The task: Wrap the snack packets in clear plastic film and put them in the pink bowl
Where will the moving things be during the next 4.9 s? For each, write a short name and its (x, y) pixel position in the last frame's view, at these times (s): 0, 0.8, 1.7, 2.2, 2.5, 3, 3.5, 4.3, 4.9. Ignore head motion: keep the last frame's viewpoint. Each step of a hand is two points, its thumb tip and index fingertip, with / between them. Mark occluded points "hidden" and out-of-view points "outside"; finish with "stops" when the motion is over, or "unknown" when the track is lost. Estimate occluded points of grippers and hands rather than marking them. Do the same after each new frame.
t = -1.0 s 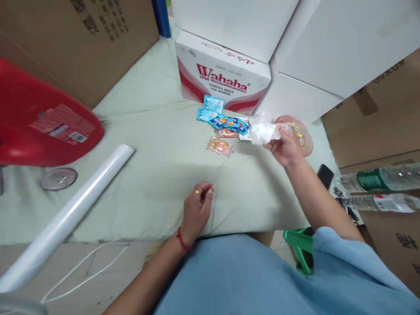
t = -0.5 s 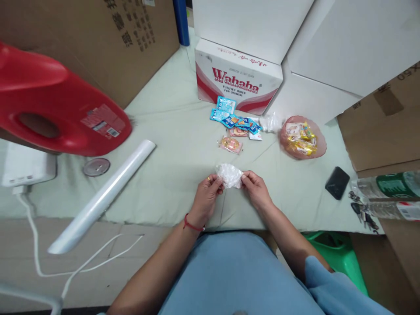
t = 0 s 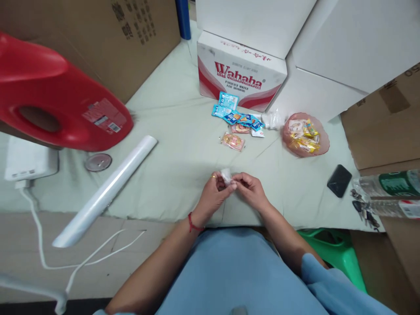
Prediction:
clear plastic film sheet: (226, 177) (234, 190) (226, 171) (233, 171) (233, 170) (222, 169) (221, 172) (219, 168) (224, 181)
left hand: (236, 184)/(226, 180) (228, 177)/(229, 183) (205, 170)/(205, 176) (241, 196)/(234, 181) (230, 180)/(231, 184) (191, 162)/(185, 169) (187, 168)/(179, 172) (229, 179)/(227, 180) (218, 173)/(218, 178)
right hand: (231, 181)/(230, 183) (254, 173)/(253, 176) (242, 172)/(244, 176) (247, 172)/(248, 178) (253, 169)/(249, 175) (250, 174)/(253, 181) (258, 183)/(258, 187) (247, 194)/(241, 196) (242, 160)/(239, 162)

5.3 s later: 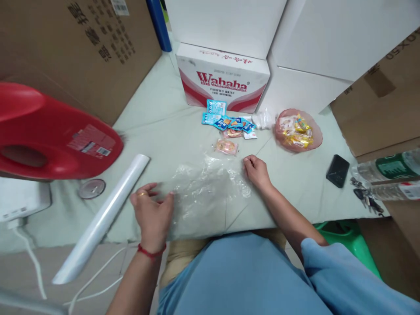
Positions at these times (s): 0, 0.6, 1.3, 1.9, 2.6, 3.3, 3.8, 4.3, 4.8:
clear plastic film sheet: (207, 191) (228, 179) (231, 174) (223, 174) (225, 175) (222, 181) (214, 188) (216, 184) (213, 183)
long white snack packet: (250, 134) (250, 134) (250, 134) (250, 134) (250, 134) (265, 138) (248, 171) (218, 176) (218, 176)
left hand: (172, 191)/(159, 184) (213, 178)/(208, 178) (208, 167)/(205, 171) (187, 162)/(188, 172) (204, 186)/(203, 172) (194, 196)/(200, 188) (193, 196)/(193, 183) (191, 192)/(192, 178) (205, 220)/(212, 217)
right hand: (244, 158)/(243, 165) (254, 164)/(251, 168) (259, 170)/(255, 173) (259, 173)/(255, 176) (268, 172)/(266, 179) (274, 138)/(280, 143) (262, 164)/(271, 166) (259, 166)/(261, 164) (255, 175)/(255, 169)

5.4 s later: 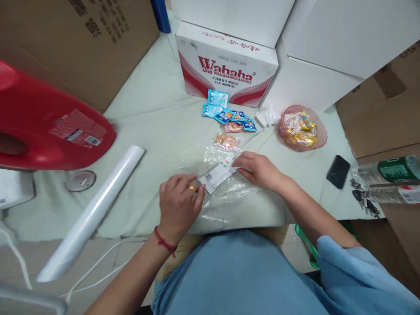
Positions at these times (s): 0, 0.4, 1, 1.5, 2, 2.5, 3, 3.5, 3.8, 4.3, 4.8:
blue snack packet: (224, 116) (224, 116) (224, 116) (224, 116) (224, 116) (224, 116) (224, 116) (227, 110) (215, 173) (209, 179) (209, 183)
left hand: (202, 186)/(200, 190) (189, 202)/(191, 183) (186, 202)/(189, 185) (186, 190)/(186, 182) (210, 201)/(216, 191) (190, 181)/(192, 167) (188, 182)/(189, 166) stops
right hand: (238, 170)/(230, 168) (231, 182)/(223, 170) (221, 185)/(214, 172) (193, 241)/(183, 225) unknown

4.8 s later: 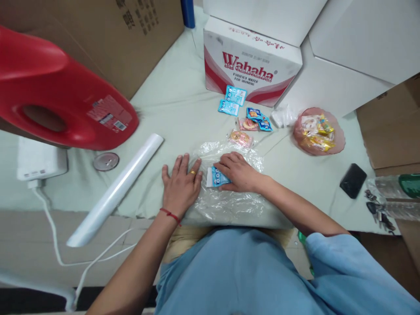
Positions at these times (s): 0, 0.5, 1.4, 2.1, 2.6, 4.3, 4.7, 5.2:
clear plastic film sheet: (228, 184) (228, 181) (226, 179) (207, 159) (207, 160) (201, 169) (217, 171) (215, 175)
long white snack packet: (210, 178) (210, 178) (210, 178) (209, 172) (211, 174) (203, 171) (208, 168) (211, 174)
blue snack packet: (220, 177) (222, 176) (229, 177) (208, 170) (210, 169) (205, 170) (207, 166) (210, 171)
left hand: (200, 173)/(200, 160) (197, 173)/(197, 159) (192, 197)/(197, 198) (169, 158)/(166, 151) (203, 174)/(209, 167) unknown
right hand: (220, 187)/(213, 167) (221, 187)/(218, 167) (258, 198)/(254, 199) (236, 178)/(228, 177) (219, 178)/(212, 170) (212, 188)/(199, 175) (214, 192)/(210, 188) (242, 177)/(241, 178)

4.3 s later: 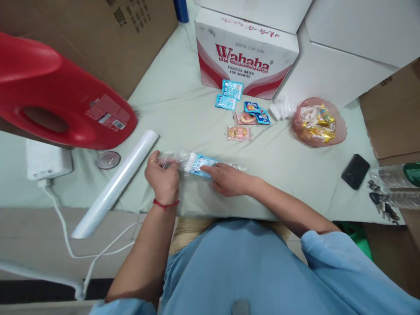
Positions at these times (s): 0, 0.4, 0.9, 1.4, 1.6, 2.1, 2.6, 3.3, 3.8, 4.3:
clear plastic film sheet: (200, 164) (216, 166) (214, 170) (202, 165) (203, 167) (247, 149) (335, 120) (322, 107) (337, 109) (337, 109)
long white snack packet: (202, 166) (207, 164) (210, 170) (203, 166) (203, 167) (246, 149) (335, 120) (322, 107) (337, 109) (337, 109)
blue snack packet: (204, 165) (206, 161) (209, 166) (194, 166) (191, 170) hidden hidden hidden hidden hidden
pink bowl of snacks: (319, 123) (319, 123) (319, 123) (319, 123) (319, 123) (319, 123) (319, 123) (319, 123) (324, 120) (334, 123)
right hand: (212, 183)/(199, 171) (213, 187)/(210, 183) (240, 171)/(240, 172) (184, 169)/(195, 163) (186, 177)/(193, 167) (260, 146)/(250, 139) (342, 110)/(336, 118) (327, 100)/(324, 99) (310, 129)/(314, 134) (312, 107)/(311, 102)

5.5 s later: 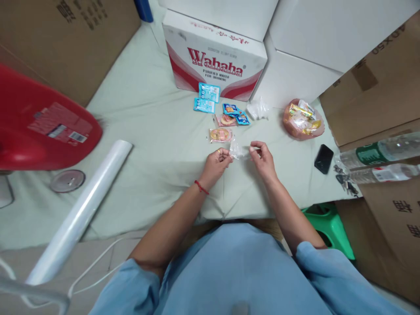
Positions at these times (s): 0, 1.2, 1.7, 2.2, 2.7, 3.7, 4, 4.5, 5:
clear plastic film sheet: (239, 151) (243, 153) (234, 144) (231, 145) (227, 151) (231, 154) (231, 151) (229, 148) (243, 166)
left hand: (236, 158)/(231, 158) (232, 160)/(235, 159) (220, 145)/(218, 150) (220, 150)/(215, 142) (210, 139)/(211, 149) unknown
right hand: (244, 150)/(248, 147) (250, 139)/(251, 146) (259, 135)/(248, 141) (244, 144)/(243, 146) (240, 147)/(238, 152) (247, 142)/(247, 147) (239, 149)/(243, 137) (261, 149)/(259, 149) (279, 161)/(280, 161)

